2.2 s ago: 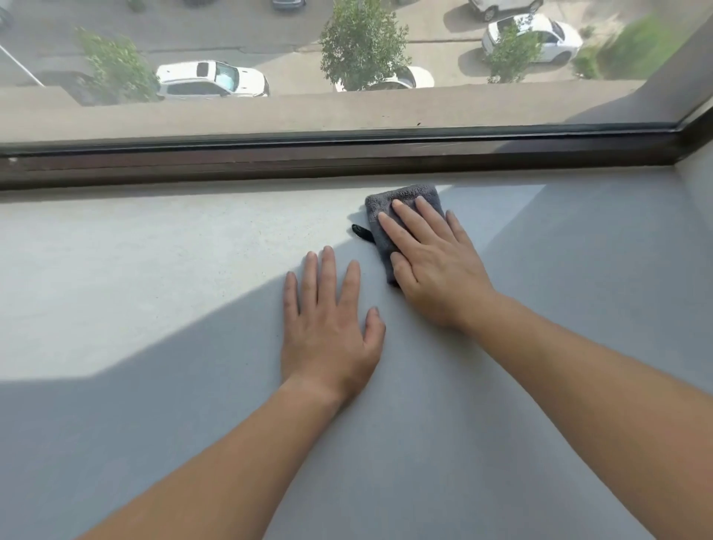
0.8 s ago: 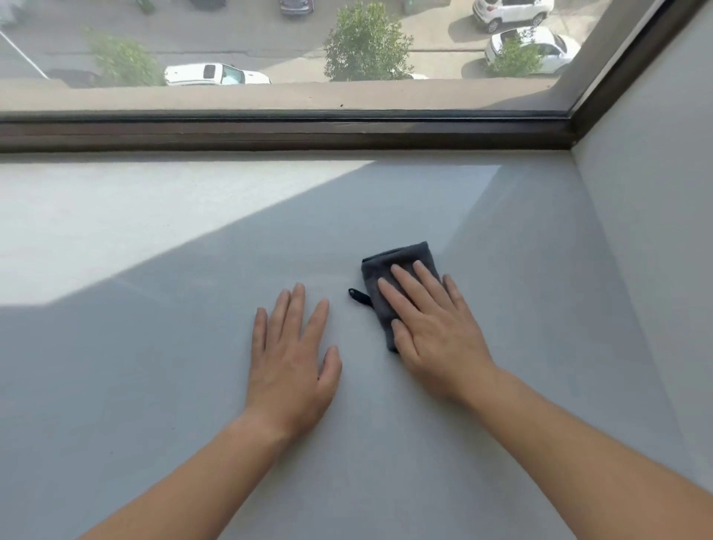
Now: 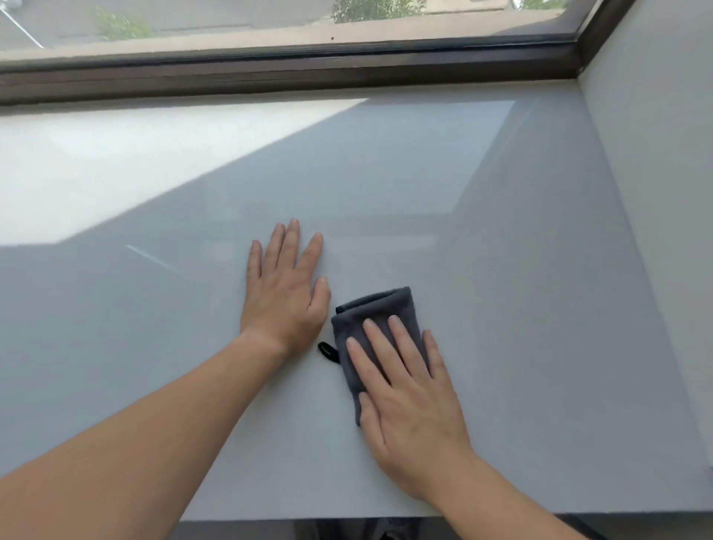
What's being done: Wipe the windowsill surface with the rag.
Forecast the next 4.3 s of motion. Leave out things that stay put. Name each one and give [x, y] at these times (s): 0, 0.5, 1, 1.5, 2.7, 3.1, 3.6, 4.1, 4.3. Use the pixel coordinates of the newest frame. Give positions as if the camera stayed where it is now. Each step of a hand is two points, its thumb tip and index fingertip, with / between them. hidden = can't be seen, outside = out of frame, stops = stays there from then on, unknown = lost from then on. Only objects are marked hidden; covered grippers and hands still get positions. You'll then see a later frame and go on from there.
dark gray folded rag: [381, 351] [392, 421] [438, 449] [553, 438] [461, 227] [461, 157] [471, 111] [562, 105] [535, 130]
left hand: [320, 278]/[314, 232] [334, 344]/[332, 299] [338, 412]/[335, 348] [357, 409]/[353, 348] [396, 280]/[372, 246] [403, 183]/[394, 150] [433, 164]/[418, 129] [435, 160]/[422, 125] [439, 158]/[424, 122]
right hand: [366, 394]/[357, 339] [379, 470]/[371, 407] [435, 496]/[426, 430] [533, 472]/[533, 406] [447, 255]/[435, 215] [444, 176]/[439, 142] [459, 123]/[454, 98] [550, 117]/[559, 92] [513, 147]/[520, 121]

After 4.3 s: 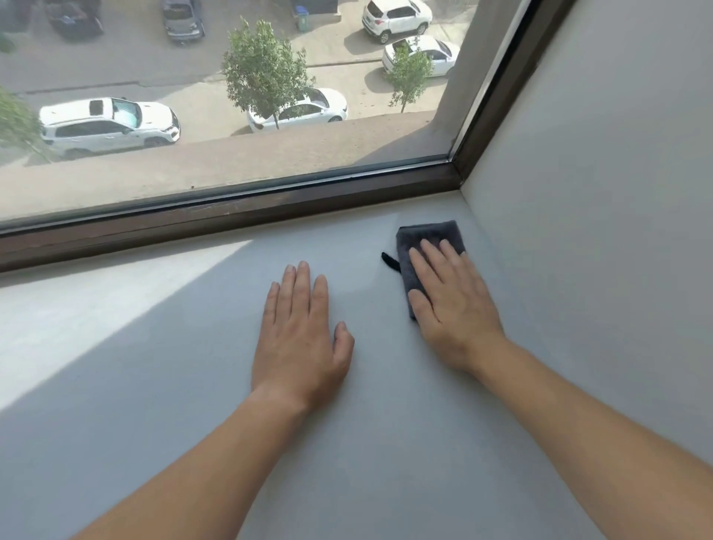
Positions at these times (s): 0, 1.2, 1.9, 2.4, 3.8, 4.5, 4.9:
dark gray folded rag: [432, 267] [515, 279] [512, 342] [606, 359] outside outside outside
left hand: [341, 322]/[318, 271] [412, 363]/[394, 327] [459, 413]/[431, 351] [472, 442]/[443, 386] outside/[493, 498] outside outside
right hand: [415, 292]/[416, 252] [499, 297]/[504, 256] [512, 377]/[483, 321] [598, 391]/[584, 333] outside/[637, 534] outside outside

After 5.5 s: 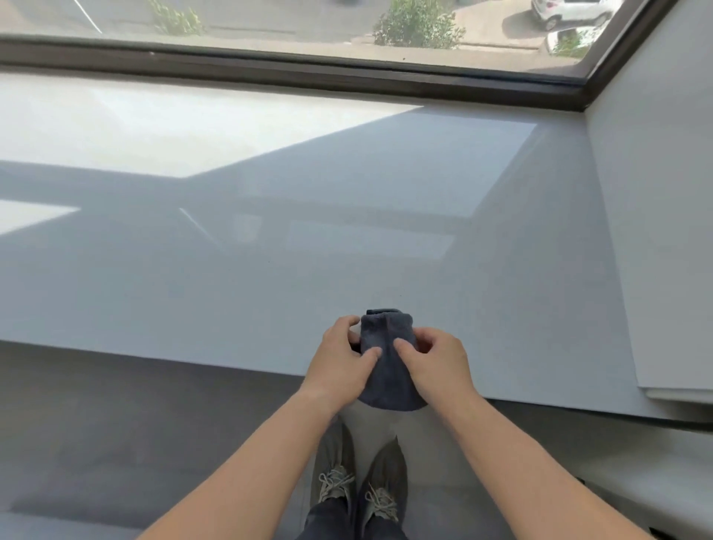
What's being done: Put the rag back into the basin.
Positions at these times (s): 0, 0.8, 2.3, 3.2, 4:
dark gray folded rag: [389, 360] [92, 410] outside outside outside
left hand: [378, 347]/[364, 319] [40, 391]/[74, 381] outside outside outside
right hand: [398, 341]/[397, 347] [97, 359]/[106, 356] outside outside outside

